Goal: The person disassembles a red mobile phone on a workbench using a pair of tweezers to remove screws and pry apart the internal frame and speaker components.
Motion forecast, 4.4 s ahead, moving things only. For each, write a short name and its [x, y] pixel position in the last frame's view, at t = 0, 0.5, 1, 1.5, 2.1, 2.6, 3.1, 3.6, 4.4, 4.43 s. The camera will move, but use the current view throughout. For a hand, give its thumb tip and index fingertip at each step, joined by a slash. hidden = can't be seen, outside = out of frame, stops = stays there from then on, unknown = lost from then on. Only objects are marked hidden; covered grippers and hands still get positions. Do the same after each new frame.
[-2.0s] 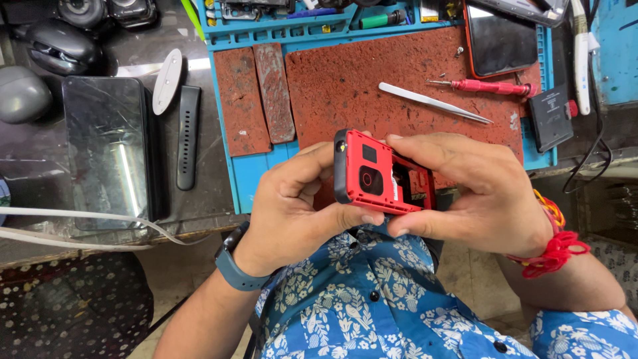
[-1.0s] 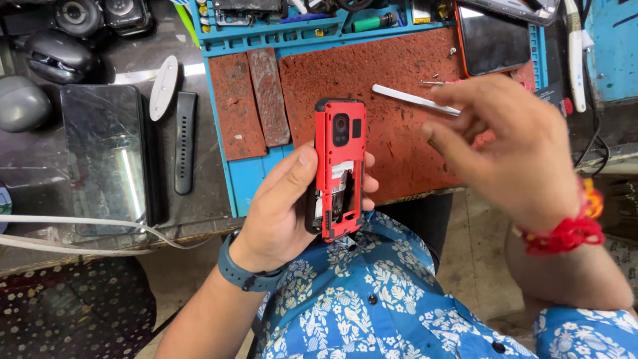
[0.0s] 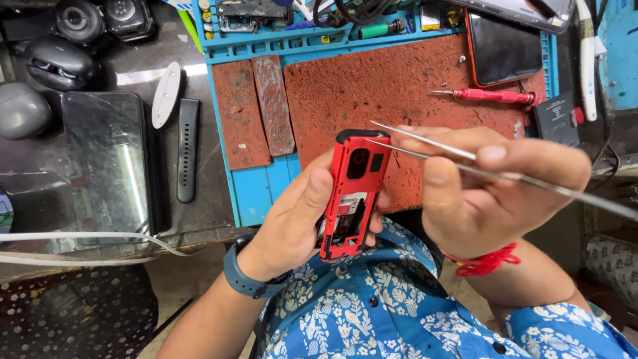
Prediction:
black phone body with circuit board: [344, 194] [347, 201] [350, 199] [351, 199] [351, 201] [354, 208] [350, 206] [352, 209] stops
red phone back frame: [355, 197] [354, 204] [359, 208] [360, 205] [361, 209] [364, 216] [361, 215] [359, 217] stops
metal tweezers: [503, 172] [449, 220] [489, 187] [484, 184] [490, 167] [489, 107] [515, 145] [513, 201] [508, 188] [508, 184]
left hand: [315, 169]/[376, 150] [328, 184]/[367, 135] [339, 190]/[373, 139] [346, 194]/[367, 135] [348, 197]/[369, 138] [353, 207]/[378, 150] [338, 208]/[378, 153] [337, 213]/[381, 168] [334, 219]/[381, 183] [332, 220]/[381, 184]
right hand: [445, 154]/[503, 140] [400, 194]/[444, 200] [422, 176]/[476, 167] [417, 175]/[440, 163] [429, 161]/[472, 143] [443, 138]/[485, 104] [486, 156]/[532, 123] [459, 187]/[491, 175] [442, 176]/[491, 169] [446, 173]/[496, 164]

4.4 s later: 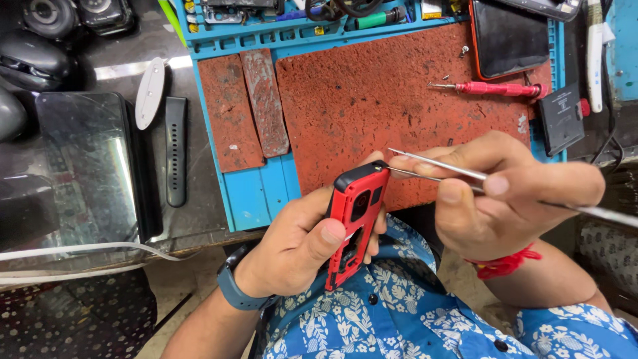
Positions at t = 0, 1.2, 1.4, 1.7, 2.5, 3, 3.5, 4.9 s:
black phone body with circuit board: [347, 217] [354, 187] [364, 187] [368, 188] [338, 198] [336, 189] [336, 185] [339, 184]
red phone back frame: [356, 226] [376, 199] [383, 202] [387, 198] [452, 127] [429, 87] [434, 90] [434, 90]
metal tweezers: [518, 189] [491, 144] [467, 145] [468, 143] [531, 93] [445, 36] [493, 103] [506, 194]
left hand: [329, 231]/[379, 185] [378, 241]/[362, 137] [393, 246]/[365, 135] [391, 245]/[368, 137] [307, 170]/[367, 144] [295, 149]/[370, 136] [295, 144]/[371, 132] [298, 143]/[375, 135]
right hand: [450, 175]/[505, 167] [441, 197]/[460, 175] [388, 224]/[447, 176] [390, 215]/[449, 177] [436, 116]/[510, 106] [406, 91]/[455, 72] [427, 112]/[475, 122] [439, 151]/[468, 180]

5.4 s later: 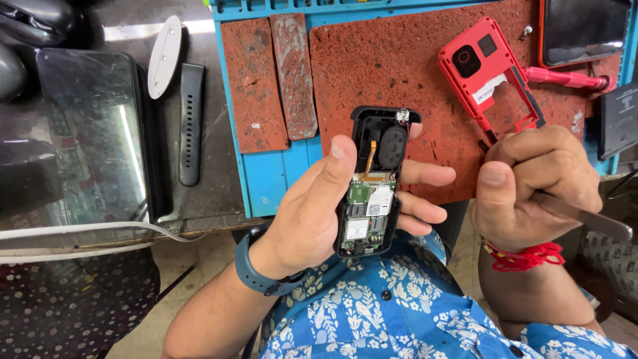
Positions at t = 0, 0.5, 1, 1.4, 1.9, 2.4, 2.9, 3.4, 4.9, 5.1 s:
black phone body with circuit board: [373, 182] [376, 175] [375, 175] [375, 172] [369, 161] [372, 165] [366, 162] [368, 164] [381, 173] [306, 140]
metal tweezers: [558, 207] [511, 223] [522, 222] [519, 222] [519, 225] [549, 217] [576, 183] [587, 172] [582, 167] [586, 170]
left hand: [334, 136]/[415, 126] [338, 137]/[417, 123] [341, 136]/[422, 148] [342, 137]/[423, 146] [344, 138]/[399, 124] [335, 136]/[399, 107] [330, 131]/[399, 111] [330, 133]/[399, 103] [376, 183]/[378, 148] [298, 174]/[289, 110]
right hand: [491, 158]/[511, 185] [471, 188]/[496, 174] [482, 175]/[501, 167] [478, 172]/[498, 168] [473, 173]/[497, 167] [497, 183]/[494, 171] [610, 188]/[531, 169] [628, 158]/[579, 157] outside/[589, 151] outside/[580, 160]

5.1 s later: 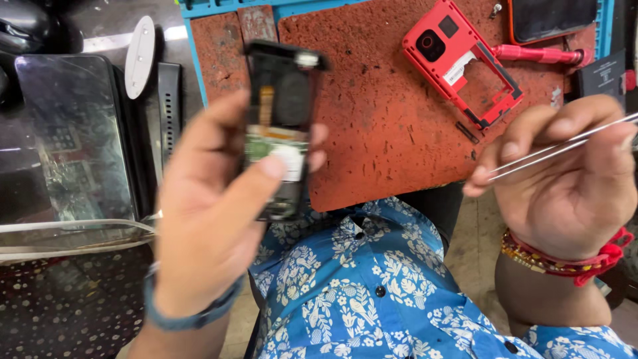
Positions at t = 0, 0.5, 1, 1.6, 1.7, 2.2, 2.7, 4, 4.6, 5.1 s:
black phone body with circuit board: [280, 133] [335, 179] [368, 166] [363, 167] [361, 167] [361, 163] [363, 161] [376, 161] [383, 159] [386, 160]
metal tweezers: [566, 146] [538, 97] [536, 149] [494, 205] [488, 207] [489, 207] [519, 182] [528, 193] [530, 185] [532, 177]
left hand: [273, 166]/[263, 105] [329, 197]/[330, 154] [361, 202]/[362, 137] [344, 216]/[326, 145] [345, 215]/[325, 144] [349, 210]/[318, 141] [347, 210]/[319, 145] [374, 200]/[365, 144] [371, 200]/[369, 146] [371, 202]/[373, 141]
right hand: [627, 131]/[558, 136] [559, 96]/[492, 151] [507, 165]/[506, 153] [426, 202]/[444, 189] [420, 202]/[435, 188] [421, 206]/[441, 181] [473, 177]/[502, 165] [463, 176]/[489, 163] [472, 171]/[494, 164] [480, 155]/[517, 149]

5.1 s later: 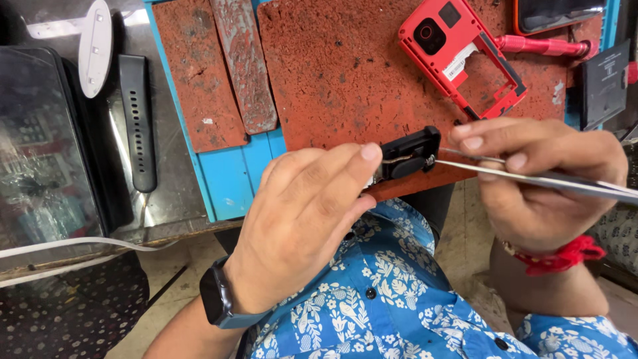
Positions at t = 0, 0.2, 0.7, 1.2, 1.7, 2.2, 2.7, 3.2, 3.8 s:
black phone body with circuit board: [386, 164] [377, 163] [376, 166] [374, 167] [378, 168] [384, 168] [385, 170] [385, 171] [369, 173]
red phone back frame: [463, 59] [463, 59] [454, 55] [452, 55] [452, 55] [452, 55] [442, 55] [452, 60] [452, 60]
metal tweezers: [543, 178] [537, 154] [530, 124] [528, 125] [525, 119] [515, 81] [504, 70] [500, 67] [537, 165]
left hand: [368, 207]/[372, 146] [368, 211]/[364, 134] [365, 212]/[362, 134] [366, 211]/[363, 133] [365, 210]/[368, 144] [368, 209]/[371, 157] [370, 208]/[372, 161] [367, 211]/[369, 158] [370, 203]/[358, 145]
right hand: [486, 152]/[529, 148] [475, 143]/[511, 131] [451, 130]/[514, 99] [451, 122]/[518, 98] [445, 126]/[499, 97] [444, 122]/[487, 77] [447, 124]/[476, 73] [447, 122]/[476, 74] [470, 150]/[526, 144]

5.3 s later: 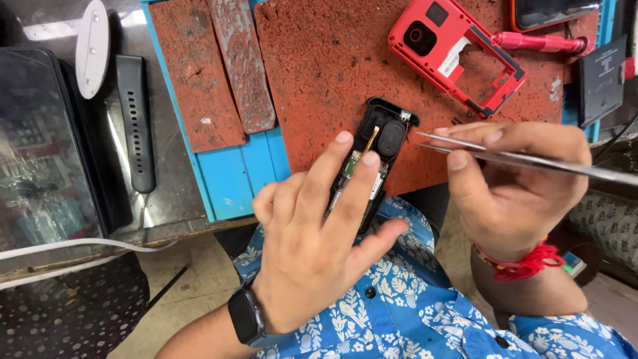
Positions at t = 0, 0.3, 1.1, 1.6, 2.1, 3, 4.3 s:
metal tweezers: [533, 162] [534, 140] [528, 110] [531, 161] [538, 147] [531, 188] [509, 218]
left hand: [395, 224]/[370, 159] [395, 205]/[373, 141] [380, 194]/[369, 148] [385, 193]/[366, 142] [385, 206]/[357, 143] [366, 202]/[364, 133] [357, 193]/[356, 158]
right hand: [461, 140]/[506, 140] [455, 126]/[501, 118] [461, 113]/[505, 94] [461, 128]/[510, 129] [478, 139]/[524, 132] [453, 175]/[493, 159] [445, 206]/[474, 205]

